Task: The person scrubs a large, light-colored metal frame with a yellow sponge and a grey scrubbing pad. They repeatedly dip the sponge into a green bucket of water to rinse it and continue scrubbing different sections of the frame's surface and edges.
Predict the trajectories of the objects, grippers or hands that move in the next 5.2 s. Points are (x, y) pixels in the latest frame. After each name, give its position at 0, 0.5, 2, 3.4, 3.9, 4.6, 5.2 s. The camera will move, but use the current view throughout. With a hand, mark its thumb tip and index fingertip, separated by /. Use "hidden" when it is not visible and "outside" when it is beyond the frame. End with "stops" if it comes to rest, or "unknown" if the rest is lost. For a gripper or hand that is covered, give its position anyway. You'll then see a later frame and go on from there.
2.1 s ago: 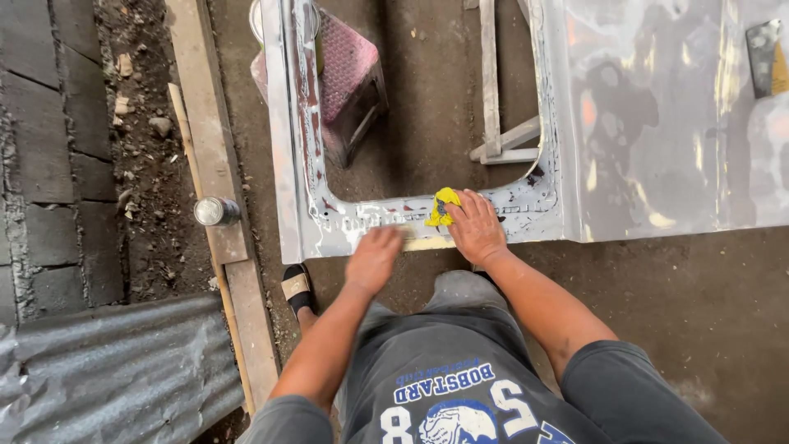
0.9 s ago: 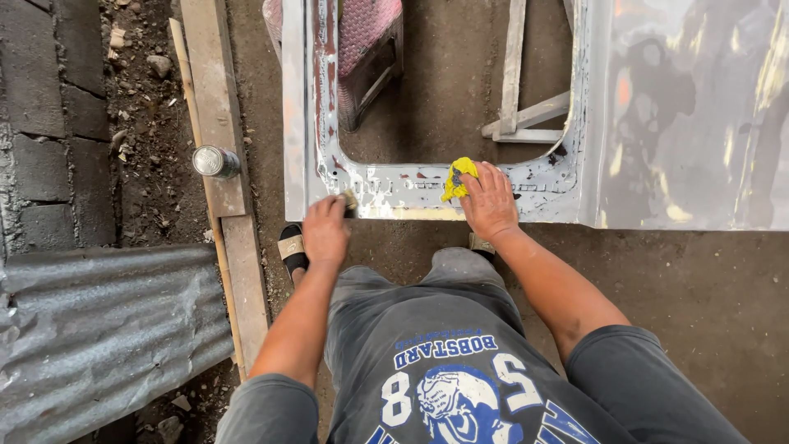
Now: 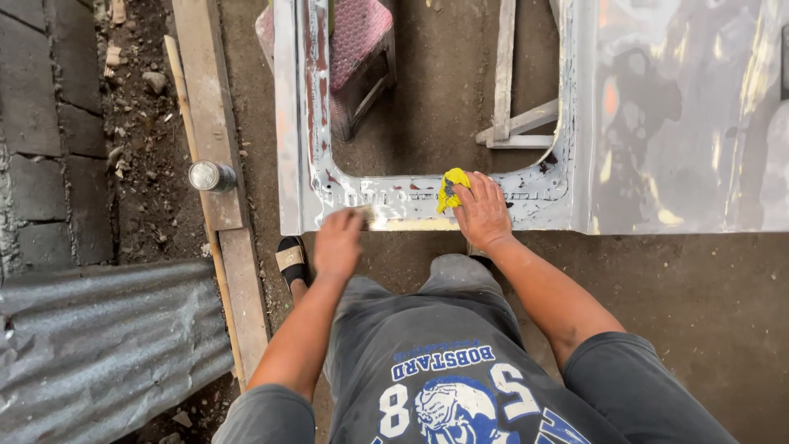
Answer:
yellow and grey cloth: (452, 189) (453, 188) (454, 185) (456, 184) (457, 185) (483, 180) (484, 178)
grey sanding pad: (362, 217) (370, 190) (365, 194) (403, 216) (424, 213) (394, 208) (344, 215)
left hand: (357, 235)/(364, 213) (357, 208)/(366, 182) (357, 202)/(361, 183) (387, 234)/(403, 214) (412, 228)/(424, 212) (384, 229)/(397, 204) (336, 233)/(342, 210)
right hand: (457, 208)/(456, 185) (458, 207)/(457, 184) (458, 207)/(456, 184) (460, 204)/(459, 181) (461, 204)/(458, 182) (486, 197)/(490, 177) (482, 197)/(487, 177)

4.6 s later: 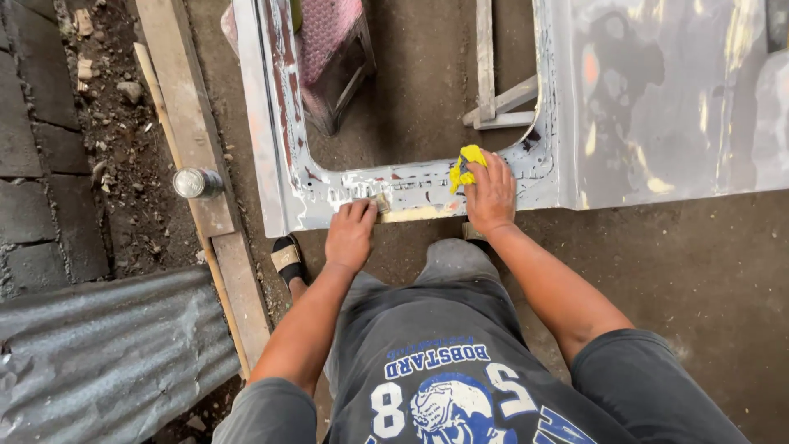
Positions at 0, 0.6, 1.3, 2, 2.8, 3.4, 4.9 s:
yellow and grey cloth: (466, 168) (466, 166) (418, 175) (375, 189) (445, 164) (444, 167) (463, 163)
grey sanding pad: (378, 205) (329, 217) (361, 210) (307, 205) (379, 183) (444, 198) (456, 202)
left hand: (371, 226)/(381, 201) (323, 235)/(326, 212) (349, 232)/(351, 208) (311, 219)/(307, 204) (372, 200)/(375, 182) (429, 217)/(437, 198) (442, 221)/(452, 203)
right hand: (471, 185)/(472, 165) (466, 185)/(469, 164) (424, 194)/(418, 176) (374, 209)/(358, 198) (456, 187)/(447, 168) (462, 185)/(449, 169) (474, 184)/(466, 165)

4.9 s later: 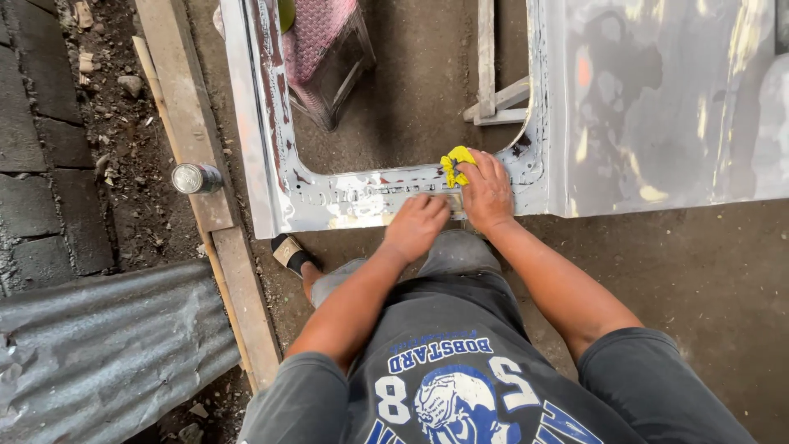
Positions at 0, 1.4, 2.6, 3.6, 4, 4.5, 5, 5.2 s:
yellow and grey cloth: (457, 165) (505, 167) (516, 175) (511, 183) (520, 176) (514, 196) (539, 291) (536, 364)
grey sanding pad: (450, 205) (414, 206) (459, 210) (459, 188) (467, 195) (480, 234) (500, 320) (500, 355)
left hand: (436, 224)/(446, 206) (405, 223)/(412, 203) (466, 239)/(455, 207) (447, 189)/(453, 198) (459, 188)/(465, 195) (474, 229)/(480, 229) (495, 322)/(497, 314) (508, 356)/(508, 345)
right hand: (468, 186)/(461, 167) (510, 190)/(507, 171) (533, 194)/(520, 178) (519, 187)/(522, 175) (529, 181)/(530, 169) (533, 226)/(518, 203) (550, 308)/(540, 284) (549, 367)/(538, 359)

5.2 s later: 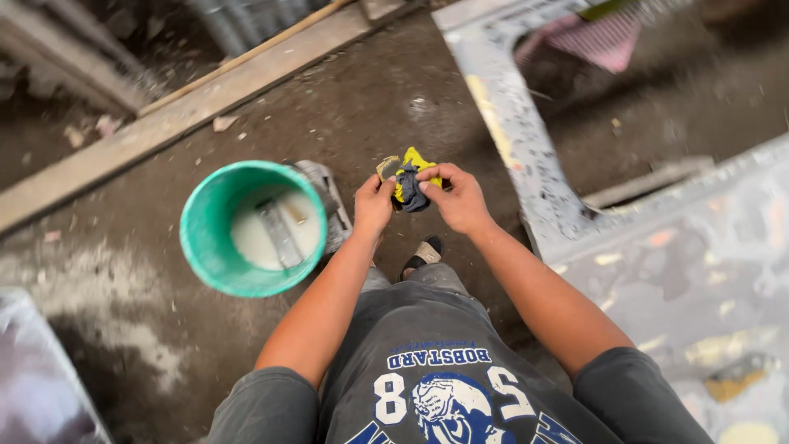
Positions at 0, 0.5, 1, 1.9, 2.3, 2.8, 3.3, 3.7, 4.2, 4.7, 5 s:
yellow and grey cloth: (415, 180) (323, 254) (331, 286) (367, 295) (333, 323) (344, 339) (324, 354) (304, 361) (336, 323) (337, 183) (387, 91)
grey sanding pad: (390, 173) (302, 295) (339, 321) (340, 326) (353, 333) (354, 349) (355, 356) (359, 350) (329, 332) (322, 190) (369, 88)
left hand: (393, 178)/(400, 178) (295, 293)/(298, 294) (336, 325)/(333, 313) (340, 327)/(340, 323) (355, 334)/(358, 337) (354, 349)/(356, 351) (359, 355)/(359, 357) (359, 352)/(361, 349) (338, 329)/(335, 320) (330, 192)/(333, 186) (376, 94)/(381, 89)
right hand: (420, 190)/(421, 180) (340, 244)/(325, 220) (371, 299)/(359, 287) (378, 306)/(375, 301) (343, 303)/(330, 301) (324, 325)/(334, 320) (331, 346)/(334, 343) (317, 349)/(308, 350) (324, 315)/(325, 310) (335, 173)/(333, 174) (396, 74)/(391, 78)

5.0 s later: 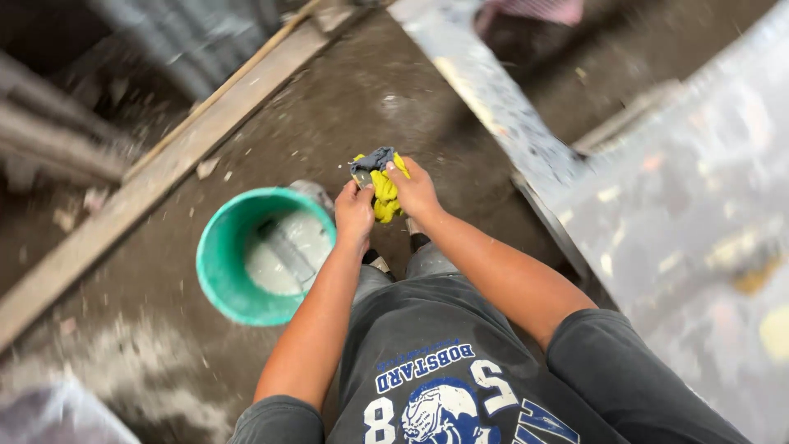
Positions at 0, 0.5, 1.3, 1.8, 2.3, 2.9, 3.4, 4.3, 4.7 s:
yellow and grey cloth: (381, 180) (559, 103) (641, 61) (651, 111) (666, 86) (668, 80) stops
grey sanding pad: (362, 179) (495, 111) (529, 100) (556, 76) (595, 80) (617, 60) (610, 53) (626, 37) (634, 32)
left hand: (371, 185)/(375, 178) (495, 107)/(496, 108) (533, 101)/(529, 99) (559, 87)/(563, 71) (592, 93)/(597, 75) (606, 72)/(613, 58) (603, 56)/(609, 47) (615, 47)/(627, 31) (628, 41)/(636, 25)
right hand: (389, 165)/(384, 167) (571, 97)/(574, 97) (605, 76)/(619, 64) (624, 124)/(641, 123) (632, 90)/(656, 84) (632, 83)/(657, 77) stops

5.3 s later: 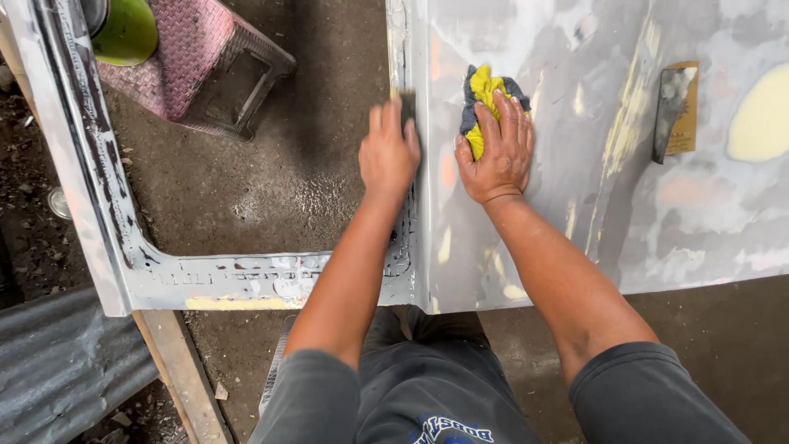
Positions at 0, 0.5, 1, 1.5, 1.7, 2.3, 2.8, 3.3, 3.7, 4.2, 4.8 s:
grey sanding pad: (404, 107) (410, 146) (410, 172) (412, 206) (410, 214) (407, 255) (407, 250) (408, 217) (407, 157) (407, 137) (404, 104)
left hand: (411, 124)/(398, 99) (418, 160)/(405, 142) (416, 187)/(405, 170) (415, 217)/(405, 202) (414, 227)/(403, 212) (412, 268)/(399, 253) (412, 263)/(399, 247) (412, 231)/(400, 213) (414, 175)/(402, 160) (415, 150)/(401, 133) (413, 120)/(397, 100)
right hand: (461, 141)/(479, 106) (455, 149)/(472, 109) (457, 148)/(474, 110) (457, 151)/(475, 114) (458, 153)/(475, 115) (457, 149)/(473, 115) (454, 150)/(471, 114) (453, 152)/(470, 116) stops

